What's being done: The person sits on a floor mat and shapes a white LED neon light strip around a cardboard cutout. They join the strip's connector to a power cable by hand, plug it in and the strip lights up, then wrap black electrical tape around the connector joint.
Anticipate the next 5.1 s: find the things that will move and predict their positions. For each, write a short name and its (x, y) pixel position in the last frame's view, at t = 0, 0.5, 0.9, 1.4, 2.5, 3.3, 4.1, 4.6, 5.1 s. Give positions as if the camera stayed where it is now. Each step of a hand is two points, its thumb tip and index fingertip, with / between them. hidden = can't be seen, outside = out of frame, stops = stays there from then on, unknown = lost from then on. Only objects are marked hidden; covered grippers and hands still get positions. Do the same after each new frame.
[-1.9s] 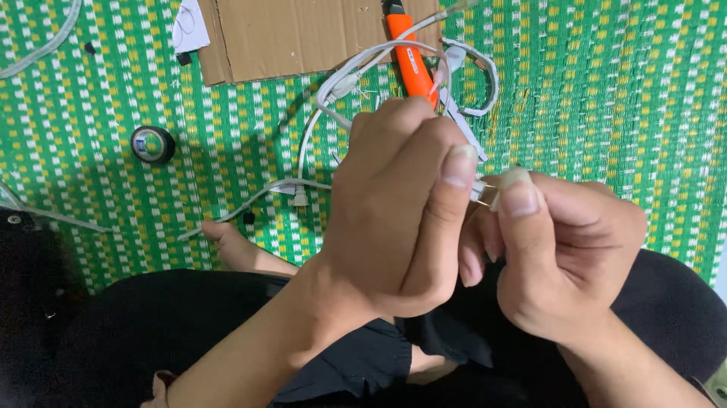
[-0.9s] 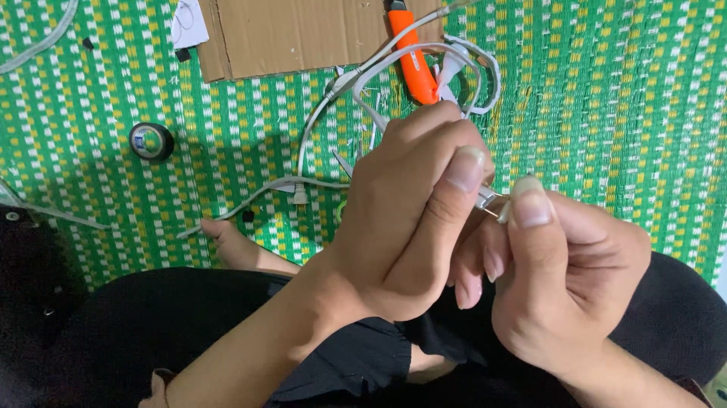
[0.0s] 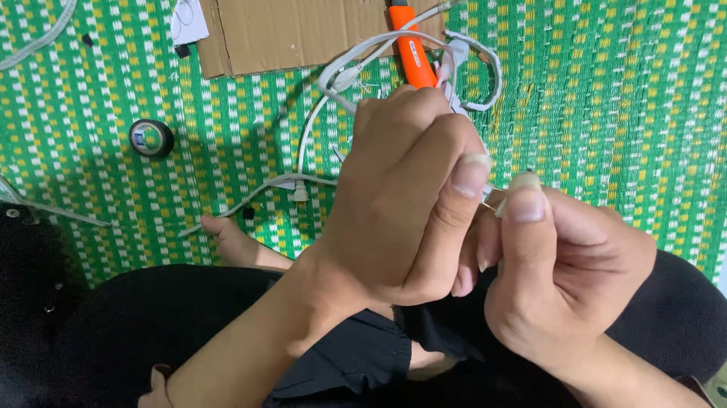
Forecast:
white LED neon strip: (341, 60) (318, 49) (324, 47) (323, 35) (383, 36) (357, 43) (360, 33) (350, 26) (347, 31)
small two-pin connector: (500, 207) (492, 194) (500, 183) (488, 195) hidden (488, 167) (496, 164) (501, 178) (523, 202)
left hand: (482, 174)/(484, 174) (483, 161)/(477, 159) (491, 164)/(484, 157) (473, 155)/(431, 215) (475, 152)/(458, 168) (460, 146)/(490, 84) (447, 132)/(395, 179) (448, 150)/(421, 190) (470, 169)/(433, 209)
right hand: (522, 191)/(495, 269) (510, 183)/(491, 250) (522, 169)/(499, 230) (548, 211)/(529, 178) (486, 177)/(495, 234) (523, 148)/(485, 188) (510, 153)/(485, 184) (522, 183)/(501, 215) (539, 190)/(513, 236)

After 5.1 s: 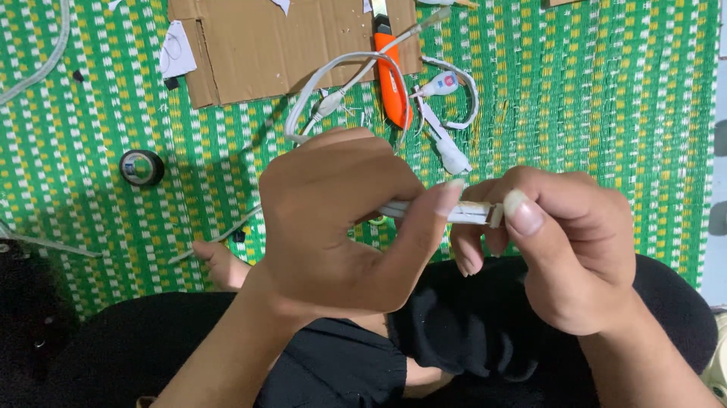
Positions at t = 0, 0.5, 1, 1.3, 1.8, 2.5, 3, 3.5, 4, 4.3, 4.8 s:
white LED neon strip: (324, 68) (324, 68) (335, 67) (342, 69) (349, 69) (350, 64) (345, 68) (336, 70) (336, 70) (303, 160) (286, 159)
small two-pin connector: (495, 215) (492, 205) (468, 196) (457, 195) (465, 195) (477, 195) (466, 190) (452, 191) (445, 140) (340, 13) (332, 27)
left hand: (444, 188)/(412, 226) (457, 197)/(425, 210) (440, 176)/(419, 206) (436, 184)/(423, 207) (437, 179)/(424, 201) (437, 176)/(419, 220) (451, 193)/(448, 189) (431, 160)/(414, 204) (414, 152)/(419, 143) (324, 62)/(313, 24) (315, 66)/(319, 49)
right hand: (510, 203)/(490, 246) (506, 190)/(490, 234) (480, 182)/(478, 229) (466, 183)/(454, 223) (456, 178)/(440, 208) (509, 175)/(475, 214) (481, 179)/(467, 200) (466, 181)/(457, 194) (489, 141)/(465, 188) (403, 185)/(410, 177) (372, 207)/(377, 189)

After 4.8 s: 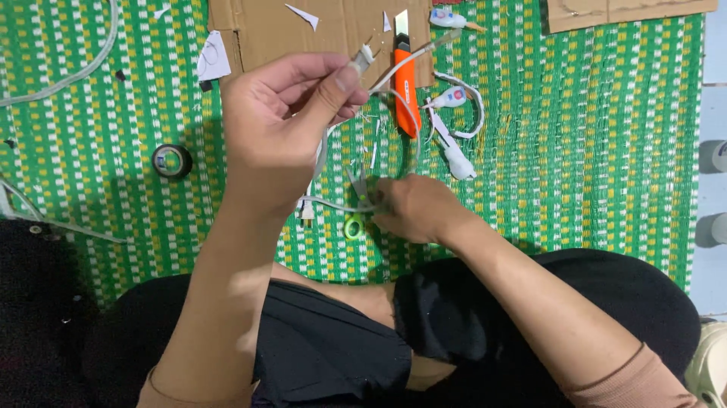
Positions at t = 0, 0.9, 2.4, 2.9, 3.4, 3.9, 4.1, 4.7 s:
white LED neon strip: (320, 159) (306, 217) (296, 326) outside outside hidden hidden hidden
small two-pin connector: (367, 53) (347, 55) hidden hidden hidden hidden hidden hidden
white power cable with plug: (375, 86) (375, 86) (622, 77) outside outside hidden hidden hidden
left hand: (352, 82)/(355, 70) (307, 61)/(326, 64) (370, 204)/(385, 196) unknown
right hand: (382, 221)/(388, 205) (343, 196)/(331, 185) unknown

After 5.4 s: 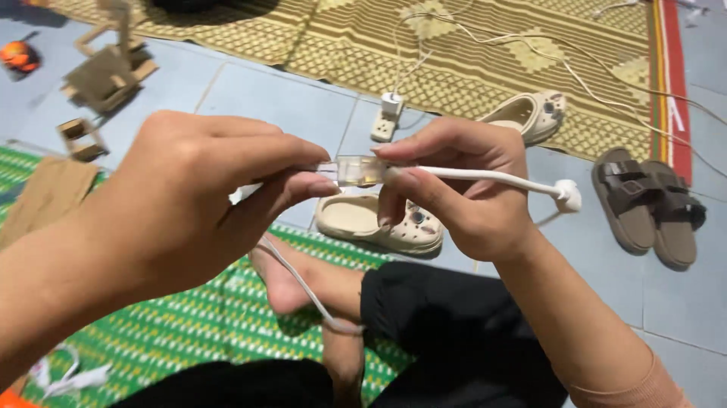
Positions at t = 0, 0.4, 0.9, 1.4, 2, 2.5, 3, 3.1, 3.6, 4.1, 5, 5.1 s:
white LED neon strip: (284, 263) (267, 85) (282, 73) (267, 83) (248, 110) (240, 111) (259, 110) (261, 109) (264, 117) (256, 112) (244, 131) (247, 132)
small two-pin connector: hidden hidden (366, 99) (365, 113) (359, 132) (356, 136) (354, 126) (355, 129) (350, 131) (345, 127) hidden hidden
white power cable with plug: (567, 196) (492, 108) (443, 99) (440, 110) (434, 122) (431, 125) (428, 123) (428, 123) (424, 126) (417, 120) stops
left hand: (316, 187)/(318, 176) (370, 99)/(368, 93) (360, 102)/(355, 97) (352, 123)/(355, 106) (343, 139)/(344, 128) (342, 143)/(338, 136) (345, 133)/(341, 126) (343, 141)/(334, 126) (342, 139)/(330, 132) (340, 136)/(325, 128) (325, 148)/(324, 139) (323, 147)/(327, 144)
right hand: (397, 183)/(388, 158) (408, 118)/(400, 106) (390, 123)/(385, 114) (390, 132)/(383, 126) (383, 140)/(375, 137) (378, 145)/(372, 146) (376, 143)/(369, 141) (376, 143)/(369, 141) (372, 142)/(365, 143) (369, 133)/(362, 134) (364, 144)/(358, 145) (364, 143)/(358, 146)

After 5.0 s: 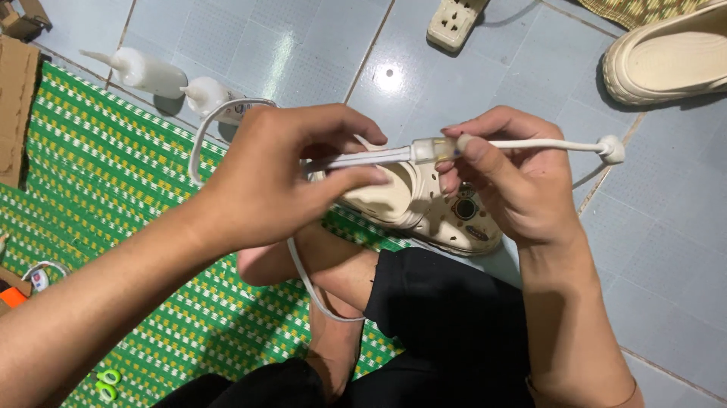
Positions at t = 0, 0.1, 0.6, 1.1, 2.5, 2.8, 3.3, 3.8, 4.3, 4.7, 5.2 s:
white LED neon strip: (197, 151) (206, 151) (165, 156) (194, 145) (233, 83) (202, 68) (138, 62) (136, 86) (213, 91) (198, 94) (164, 109)
white power cable with plug: (611, 150) (612, 152) (620, 168) (624, 173) (645, 183) (641, 161) (642, 182) (628, 183) (597, 134) (577, 128) (569, 131)
left hand: (376, 180)/(378, 148) (371, 175)/(384, 158) (374, 163)/(378, 149) (387, 172)/(391, 157) (418, 148)/(423, 139) (422, 139)/(434, 119) (416, 122)/(401, 129) (409, 119)/(388, 122) (404, 142)/(413, 132) (408, 139)/(418, 124) (420, 127)/(413, 124)
right hand: (466, 150)/(453, 135) (466, 151)/(453, 138) (463, 164)/(457, 136) (472, 163)/(470, 147) (497, 136)/(489, 126) (499, 135)/(487, 128) (497, 128)/(490, 120) (485, 129)/(482, 119) (490, 128)/(467, 123) (490, 123)/(464, 120) (534, 106)/(482, 117)

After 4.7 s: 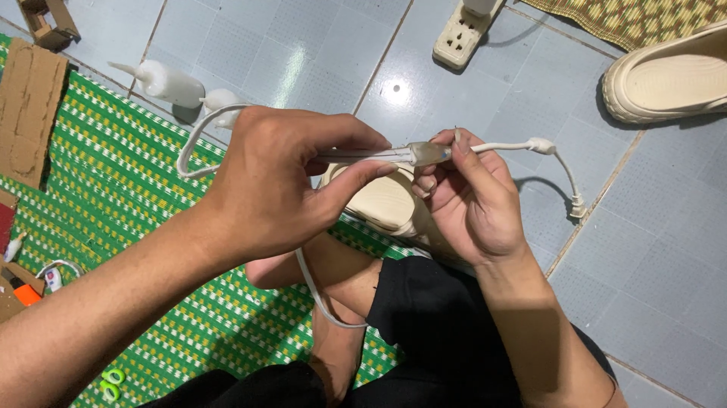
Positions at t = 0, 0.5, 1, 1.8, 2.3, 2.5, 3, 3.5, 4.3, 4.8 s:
white LED neon strip: (185, 151) (157, 166) (184, 148) (191, 158) (208, 163) (204, 164) (212, 147) (228, 156) (276, 123) (283, 133)
small two-pin connector: hidden (413, 147) (422, 164) (412, 165) (410, 175) (399, 174) hidden hidden hidden hidden
white power cable with plug: (541, 145) (537, 148) (535, 149) (539, 158) (524, 160) (516, 163) (485, 161) (458, 168) (439, 158) (480, 171)
left hand: (375, 170)/(381, 156) (383, 158)/(378, 156) (387, 179)/(388, 167) (378, 180)/(378, 170) (377, 187)/(375, 180) (377, 184)/(372, 178) (370, 178)/(375, 156) (368, 165)/(366, 157) (332, 164)/(335, 144) (346, 187)/(358, 179)
right hand: (460, 146)/(435, 146) (502, 126)/(454, 140) (488, 130)/(468, 170) (476, 139)/(453, 172) (462, 148)/(444, 171) (448, 151)/(435, 182) (426, 151)/(393, 188) (312, 333)/(325, 329) (473, 206)/(482, 200) (574, 162)/(564, 156)

